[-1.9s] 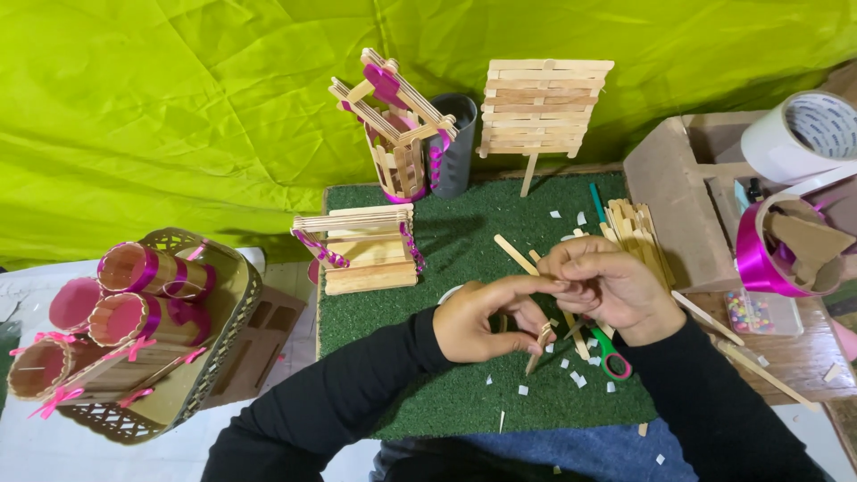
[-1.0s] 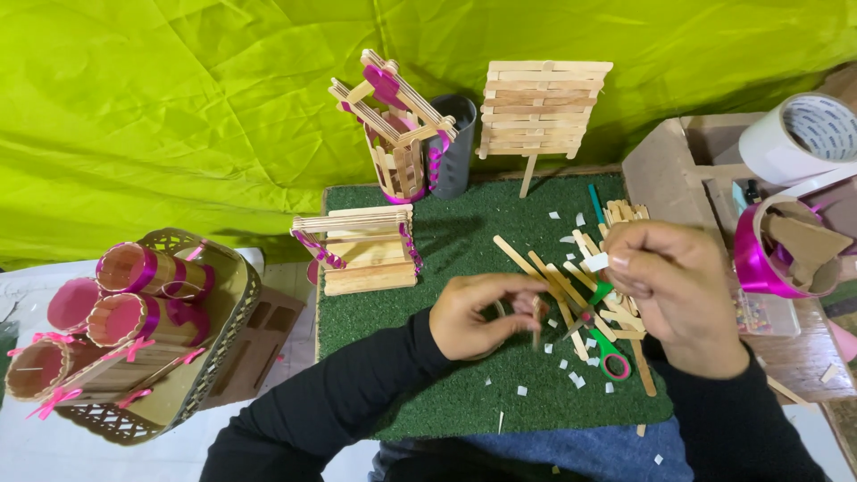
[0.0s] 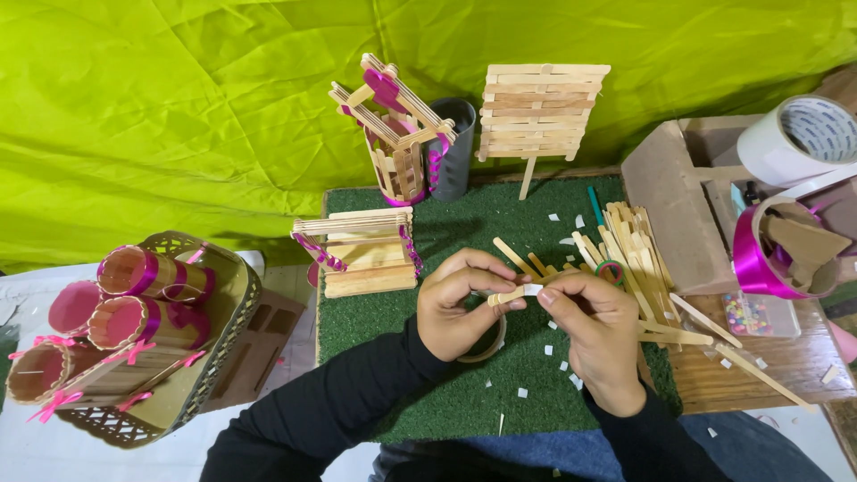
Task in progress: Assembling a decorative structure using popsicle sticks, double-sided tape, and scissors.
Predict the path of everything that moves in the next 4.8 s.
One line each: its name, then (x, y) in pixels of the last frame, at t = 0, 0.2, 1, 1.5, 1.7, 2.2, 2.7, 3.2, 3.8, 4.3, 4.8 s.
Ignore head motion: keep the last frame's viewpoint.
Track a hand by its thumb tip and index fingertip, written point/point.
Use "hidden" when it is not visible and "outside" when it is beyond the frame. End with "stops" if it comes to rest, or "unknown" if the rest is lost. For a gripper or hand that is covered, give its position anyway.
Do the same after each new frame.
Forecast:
wooden popsicle stick: (510, 296) (511, 296) (518, 308) (518, 301) (517, 307) (522, 303) (532, 306) (533, 308) (541, 323) (539, 335) (541, 337)
small piece of white double-sided tape: (532, 289) (532, 289) (529, 297) (534, 294) (531, 300) (535, 302) hidden hidden hidden hidden (540, 336)
left hand: (519, 302)/(511, 289) (520, 303)/(513, 290) (516, 310)/(519, 302) (525, 303)/(517, 296) (529, 310)/(524, 305) (531, 307)/(524, 298) (537, 309)/(532, 293) (538, 315)/(538, 292) (541, 317)/(540, 291) (536, 322)/(540, 292) (534, 323)/(540, 295)
right hand: (542, 292)/(542, 292) (541, 290)/(541, 290) (537, 293)/(544, 304) (539, 299)/(561, 302) (535, 296)/(555, 282) (541, 305)/(548, 297) (534, 320)/(558, 324) (532, 322)/(553, 327) (549, 328)/(538, 319) (539, 323)/(540, 326) (540, 324)/(543, 323)

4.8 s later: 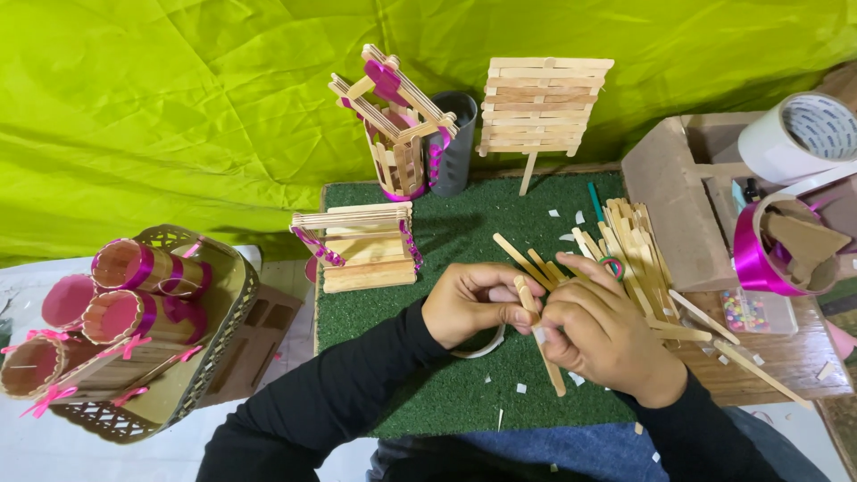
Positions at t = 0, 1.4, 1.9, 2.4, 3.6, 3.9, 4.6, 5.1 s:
wooden popsicle stick: (541, 335) (540, 334) (536, 332) (538, 331) (541, 318) (539, 311) (541, 302) (539, 308)
left hand: (533, 320)/(540, 292) (529, 314)/(535, 291) (529, 310)/(534, 290) (530, 324)/(535, 299) (534, 319)/(536, 297) (532, 316)/(534, 293) (524, 319)/(540, 319) (543, 334)/(544, 331)
right hand: (541, 322)/(543, 320) (533, 337)/(552, 335) (532, 332)/(577, 343) (537, 339)/(573, 352) (540, 325)/(566, 331) (540, 322)/(557, 319) (551, 305)/(549, 304) (546, 300)/(552, 312)

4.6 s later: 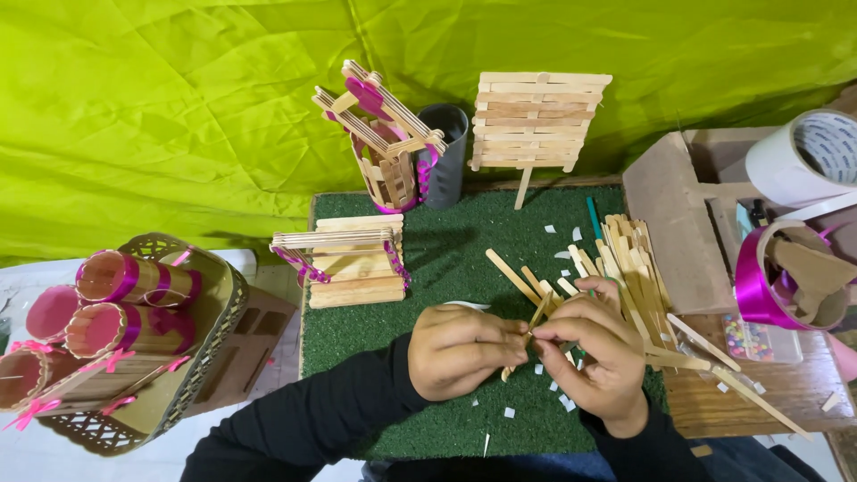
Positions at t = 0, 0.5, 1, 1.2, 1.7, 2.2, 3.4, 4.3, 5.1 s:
left hand: (506, 358)/(524, 357) (527, 373)/(528, 370) (525, 383)/(532, 372) (526, 380)/(530, 372) (531, 378)/(530, 372) (528, 378)/(531, 370) (525, 389)/(530, 380) (513, 378)/(528, 370) (522, 383)/(523, 379)
right hand: (538, 338)/(536, 336) (534, 331)/(539, 344) (537, 332)/(544, 352) (540, 334)/(545, 354) (532, 334)/(538, 347) (539, 335)/(544, 351) (535, 344)/(543, 356) (543, 330)/(545, 341) (546, 333)/(547, 351)

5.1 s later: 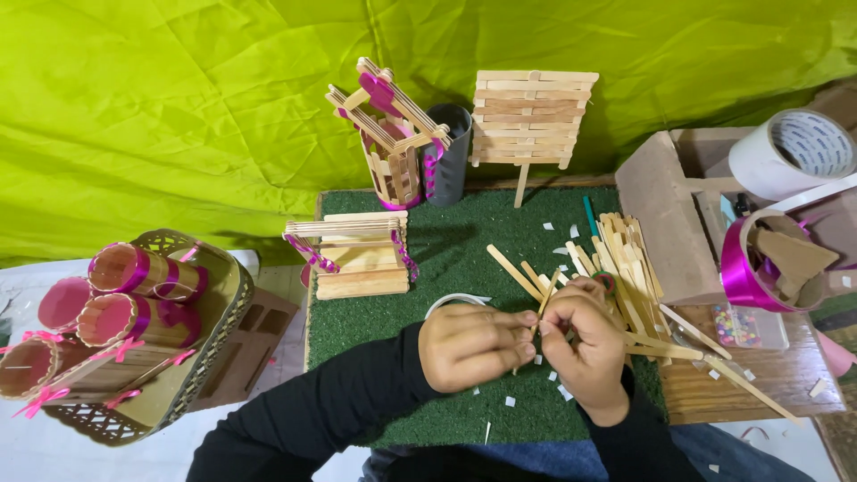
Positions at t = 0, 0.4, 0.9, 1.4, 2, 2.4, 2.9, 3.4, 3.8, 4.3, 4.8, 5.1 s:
wooden popsicle stick: (537, 320) (503, 284) (495, 270) (499, 278) (509, 282) stops
wooden popsicle stick: hidden hidden hidden (569, 288) (559, 265) (514, 287) stops
left hand: (523, 359)/(524, 356) (490, 295)/(486, 285) (482, 276)/(468, 262) (486, 272)/(476, 251) (501, 279)/(490, 252) (513, 296)/(500, 272) (511, 292)/(499, 272) (512, 294)/(500, 272) (506, 288)/(495, 268) (506, 292)/(495, 260) (499, 279)/(487, 259) (497, 278)/(485, 258)
right hand: (545, 318)/(546, 334) (592, 322)/(583, 341) (584, 300)/(584, 302) (570, 283)/(568, 283) (553, 274)/(551, 255) (511, 300)/(513, 277) (508, 294)/(506, 276) (507, 290)/(506, 275) (511, 294)/(511, 288) (517, 283)/(511, 281) (516, 287)/(508, 281) (529, 294)/(524, 273)

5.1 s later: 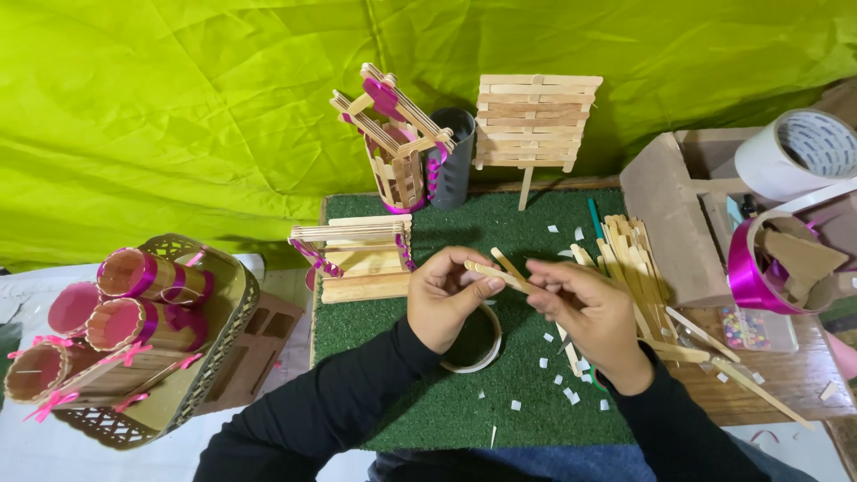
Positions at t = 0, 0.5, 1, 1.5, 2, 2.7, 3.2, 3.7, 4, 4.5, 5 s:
wooden popsicle stick: (517, 283) (530, 278) (538, 244) (539, 254) (538, 253) (534, 269) (533, 273) (534, 264) (538, 258) (532, 259) (532, 254)
wooden popsicle stick: (520, 284) (531, 278) (540, 244) (540, 254) (539, 253) (535, 269) (534, 273) (535, 264) (539, 258) (533, 259) (533, 254)
left hand: (501, 280)/(489, 260) (513, 288)/(497, 236) (500, 247)/(500, 241) (497, 255)/(499, 247) (496, 251)/(496, 244) (514, 262)/(514, 259) (518, 263)/(515, 262) (511, 259)/(509, 254) (507, 256)/(502, 248) (509, 259)/(508, 246) (514, 265)/(506, 230)
right hand: (534, 296)/(528, 275) (554, 288)/(545, 285) (577, 244)/(565, 230) (553, 267)/(549, 252) (546, 261)/(543, 244) (537, 275)/(535, 282) (533, 277)/(532, 285) (534, 271)/(535, 262) (534, 268)/(531, 245) (533, 265)/(526, 254) (540, 262)/(531, 253)

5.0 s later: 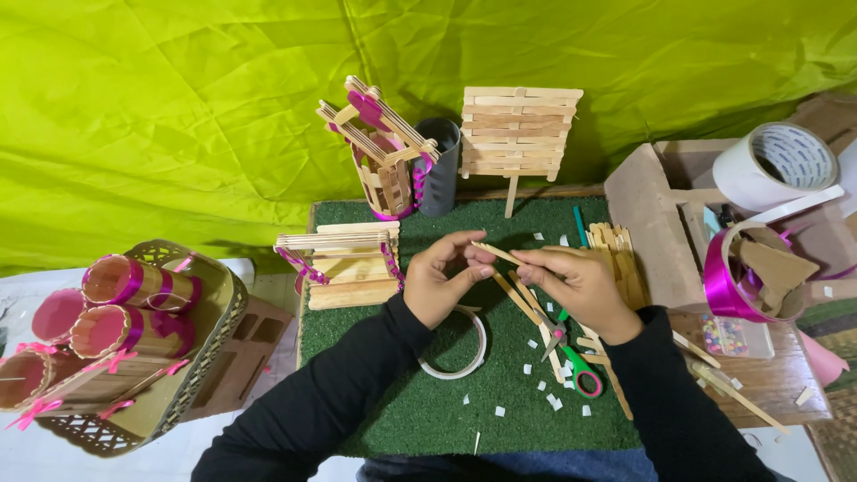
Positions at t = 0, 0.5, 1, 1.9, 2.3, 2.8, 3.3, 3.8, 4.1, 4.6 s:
wooden popsicle stick: (513, 293) (513, 293) (513, 293) (513, 293) (513, 293) (527, 287) (519, 303) (521, 302) (523, 304) (526, 274)
left hand: (498, 270)/(490, 236) (489, 259)/(488, 247) (493, 265)/(483, 233) (489, 270)/(487, 262) (486, 266)/(484, 260) (481, 264)/(483, 258) (481, 267)/(483, 246) (482, 269)/(485, 242) (477, 272)/(483, 247) (485, 275)/(490, 242)
right hand: (522, 268)/(513, 259) (527, 268)/(522, 221) (520, 273)/(531, 206) (518, 270)/(512, 233) (518, 291)/(518, 292) (531, 296)/(545, 292) (524, 309)/(520, 307) (519, 310)/(517, 302) (524, 308)/(517, 302) (536, 281)/(521, 261)

